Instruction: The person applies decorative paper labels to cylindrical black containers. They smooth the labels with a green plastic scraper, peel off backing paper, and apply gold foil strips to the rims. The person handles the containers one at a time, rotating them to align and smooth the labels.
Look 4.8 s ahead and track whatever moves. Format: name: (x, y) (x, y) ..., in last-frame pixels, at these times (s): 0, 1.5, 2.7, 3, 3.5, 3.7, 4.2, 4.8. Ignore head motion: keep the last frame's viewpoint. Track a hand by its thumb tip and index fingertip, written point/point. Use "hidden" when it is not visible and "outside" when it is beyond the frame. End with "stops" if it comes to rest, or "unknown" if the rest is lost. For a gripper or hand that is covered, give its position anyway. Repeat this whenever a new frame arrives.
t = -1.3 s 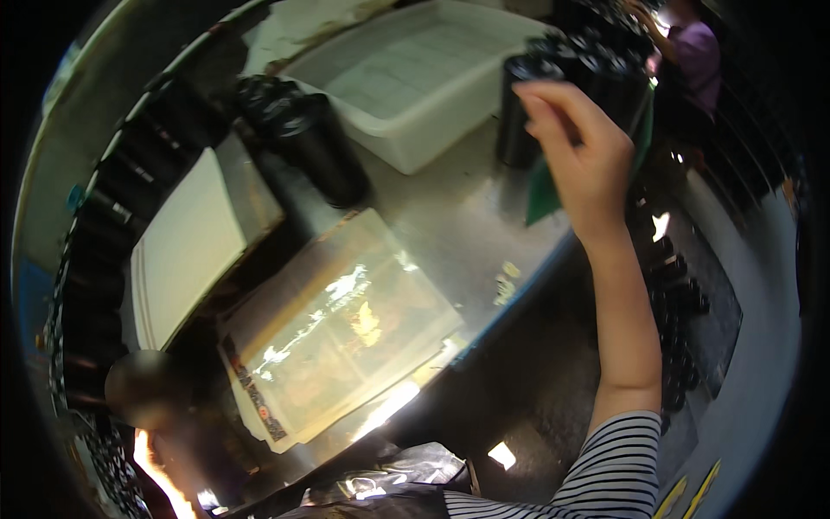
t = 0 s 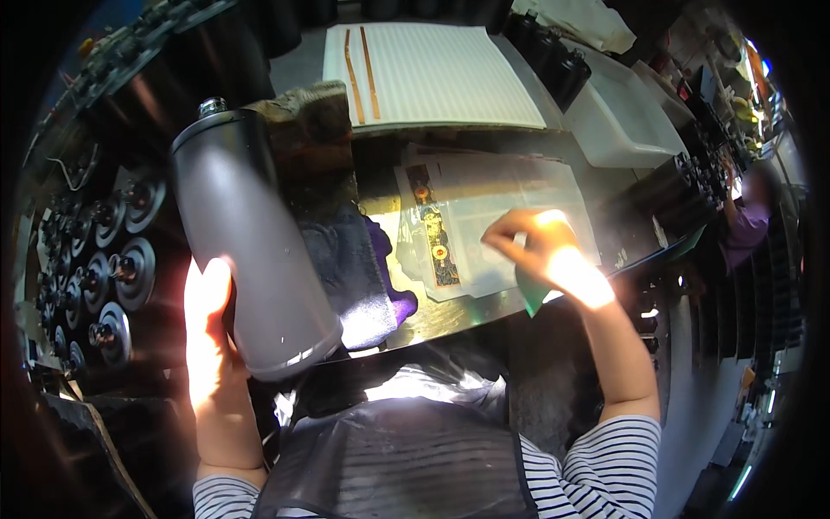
black cylindrical bottle: (253, 244) (286, 209) (304, 192) (309, 193) (289, 179) (280, 193) (280, 213) (236, 217)
green plastic scraper: (532, 288) (637, 216) (588, 208) (572, 215) (494, 183) (509, 189) (567, 216) (585, 376)
translucent backing paper sheet: (499, 223) (525, 221) hidden hidden hidden hidden hidden hidden
decorative label with red seal: hidden (481, 160) (481, 160) (481, 160) (465, 178) (456, 171) (458, 140) (137, 260)
left hand: (213, 263)/(244, 226) (301, 235)/(209, 169) (326, 213)/(227, 155) (329, 209)/(216, 155) (326, 235)/(213, 175) (318, 248)/(226, 175) (303, 252)/(231, 169) (260, 328)/(262, 249)
right hand: (495, 242)/(496, 234) (622, 156)/(602, 129) (557, 170)/(564, 187) (528, 179)/(525, 177) (453, 179)/(450, 157) (463, 155)/(457, 139) (542, 143)/(542, 134) (509, 215)/(537, 190)

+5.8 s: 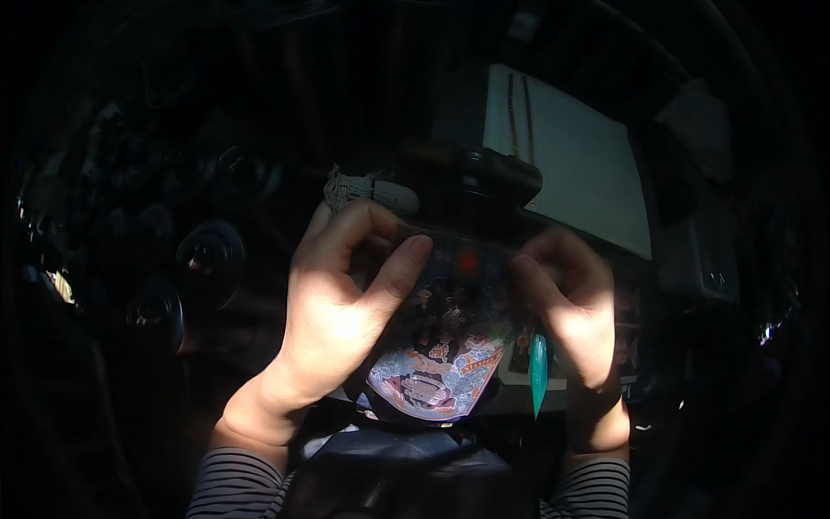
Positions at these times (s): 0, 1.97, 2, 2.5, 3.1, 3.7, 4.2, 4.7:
black cylindrical bottle: (451, 285) (454, 291) (454, 291) (451, 294) (457, 293) (456, 298) (454, 302) (445, 294)
green plastic scraper: (538, 370) (498, 383) (497, 383) (505, 379) (518, 400) (503, 401) (510, 381) (596, 302)
decorative label with red seal: (447, 324) (452, 304) (453, 303) (452, 303) (459, 299) (460, 303) (456, 308) (474, 307)
left hand: (422, 248)/(405, 243) (415, 295)/(407, 203) (414, 294)/(406, 202) (421, 289)/(403, 194) (401, 382)/(402, 241) (389, 397)/(411, 245) (408, 384)/(406, 213) (427, 421)/(401, 285)
right hand: (516, 265)/(515, 263) (482, 341)/(519, 228) (484, 342)/(520, 228) (502, 342)/(527, 226) (477, 395)/(524, 239) (476, 402)/(525, 244) (483, 386)/(533, 229) (601, 297)/(614, 247)

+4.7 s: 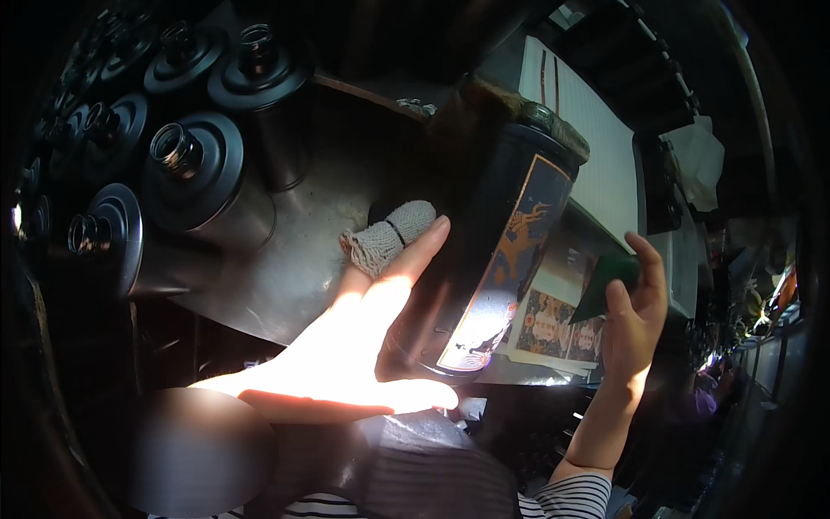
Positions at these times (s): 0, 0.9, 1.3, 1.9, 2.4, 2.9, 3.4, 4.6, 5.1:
black cylindrical bottle: (486, 247) (466, 251) (462, 241) (420, 224) (431, 245) (420, 254) (406, 252) (406, 258) (417, 258)
green plastic scraper: (604, 285) (428, 414) (394, 403) (422, 330) (423, 361) (555, 183) (430, 406) (426, 344) (386, 437)
decorative label with red seal: (512, 266) (496, 262) (484, 252) (433, 226) (438, 247) (421, 258) (407, 263) (411, 264) (443, 278)
left hand: (440, 390)/(428, 229) (371, 352)/(381, 249) (371, 340)/(352, 223) (349, 334)/(321, 227) (371, 355)/(350, 242) (376, 355)/(348, 252) (358, 360)/(332, 256) (358, 358)/(329, 248) (362, 338)/(340, 234)
right hand: (613, 282)/(627, 238) (496, 366)/(494, 343) (457, 359)/(438, 346) (462, 318)/(474, 276) (477, 322)/(479, 281) (506, 284)/(523, 264) (462, 378)/(465, 362) (456, 355)/(470, 335) (433, 404)/(427, 392)

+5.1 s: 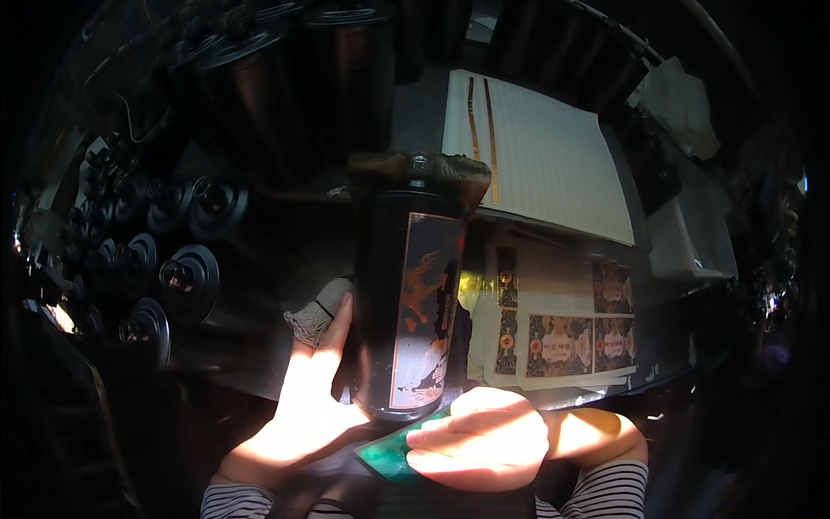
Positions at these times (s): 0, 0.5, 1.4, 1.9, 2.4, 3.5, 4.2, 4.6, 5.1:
black cylindrical bottle: (405, 301) (398, 291) (398, 291) (398, 291) (398, 291) (398, 291) (385, 287) (408, 289) (403, 301)
green plastic scraper: (396, 454) (368, 438) hidden hidden hidden (511, 272) (508, 275) (506, 278) (520, 276)
decorative label with red seal: (425, 311) (422, 307) (422, 307) (422, 307) (422, 307) (422, 307) (402, 303) (431, 291) (432, 300)
gold foil strip: (493, 138) (493, 138) (510, 148) (564, 384) (584, 439) (390, 190) (383, 202) (401, 197) (385, 207)
left hand: (385, 381)/(342, 298) (291, 371)/(300, 314) (318, 293)/(321, 237) (480, 434)/(496, 416) (526, 435)/(517, 422) (371, 217)/(352, 221) (370, 194)/(366, 179) (418, 294)/(392, 215) (421, 304)/(449, 239)
right hand: (440, 422)/(421, 409) (410, 470)/(399, 454) (512, 236)/(512, 220) (546, 442)/(548, 416) (570, 421)/(566, 411) (452, 225)/(466, 226) (452, 228)/(476, 226) (450, 229)/(473, 230) (467, 196)/(470, 225)

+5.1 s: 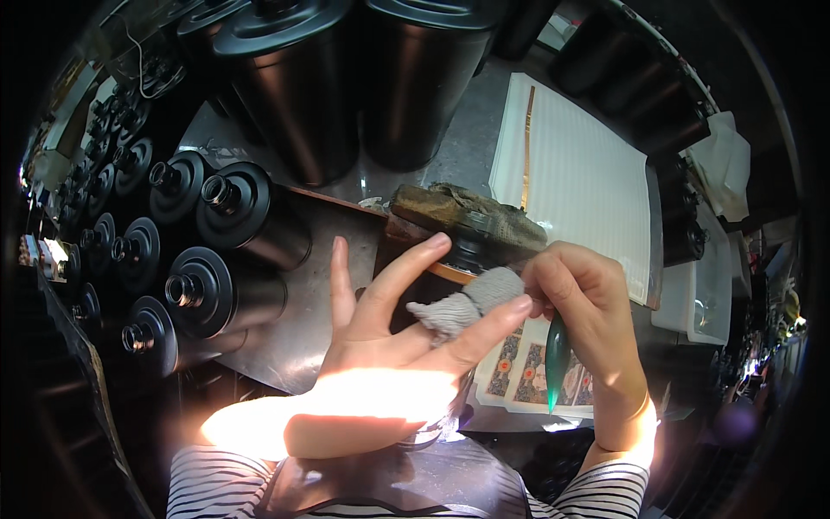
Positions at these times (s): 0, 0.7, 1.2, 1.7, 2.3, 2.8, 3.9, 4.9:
green plastic scraper: (556, 361) (571, 368) (563, 370) (575, 362) (566, 370) (573, 371) (561, 374) (545, 369)
decorative label with red seal: (466, 350) (462, 359) (439, 341) (435, 343) (431, 345) (431, 344) hidden hidden
gold foil strip: (454, 275) (511, 295) (476, 274) (515, 290) (483, 281) (482, 276) (477, 275) (488, 284)
left hand: (456, 354)/(503, 308) (445, 371)/(488, 297) (483, 375)/(437, 249) (457, 353)/(506, 301) (459, 371)/(441, 262) (478, 384)/(438, 257) (441, 363)/(427, 253) (439, 356)/(491, 298)
right hand: (532, 268)/(523, 290) (542, 287)/(532, 297) (535, 287)/(535, 291) (547, 285)/(541, 295) (542, 297)/(542, 301) (550, 297)/(549, 300) (541, 297)/(544, 298) (533, 289)/(526, 292)

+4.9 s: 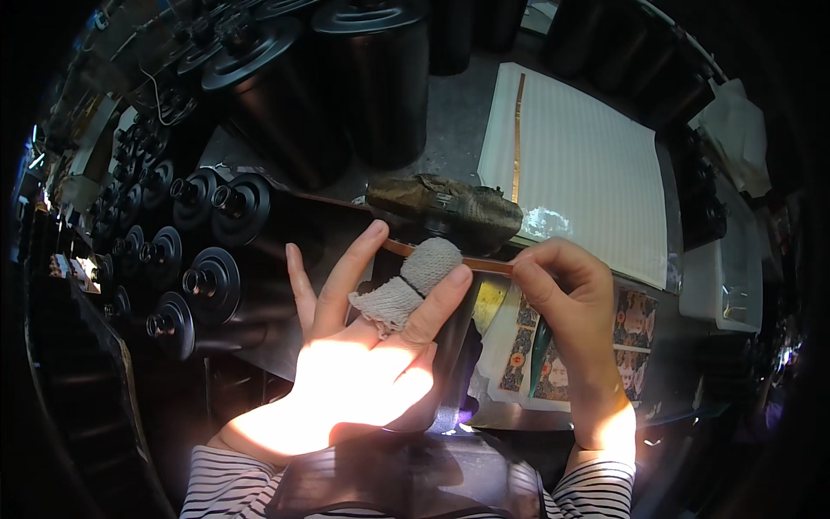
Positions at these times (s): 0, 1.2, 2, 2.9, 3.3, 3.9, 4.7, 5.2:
green plastic scraper: (538, 353) (515, 381) hidden hidden hidden (541, 291) (507, 294) (509, 295)
decorative label with red seal: hidden hidden hidden hidden hidden (452, 351) (426, 323) (417, 324)
gold foil strip: (469, 263) (428, 242) (447, 259) (462, 251) (444, 246) (434, 233) (442, 215) (442, 216)
left hand: (425, 338)/(468, 275) (447, 316)/(494, 249) (433, 253)/(427, 242) (444, 257)/(415, 221) (411, 323)/(398, 233) (424, 432)/(407, 317) (410, 412)/(365, 305) (395, 369)/(348, 301)
right hand: (518, 267)/(515, 272) (506, 289)/(495, 264) (490, 319)/(468, 254) (446, 349)/(511, 243) (432, 387)/(488, 274) (555, 268)/(566, 225) (512, 266)/(535, 220) (520, 272)/(542, 229)

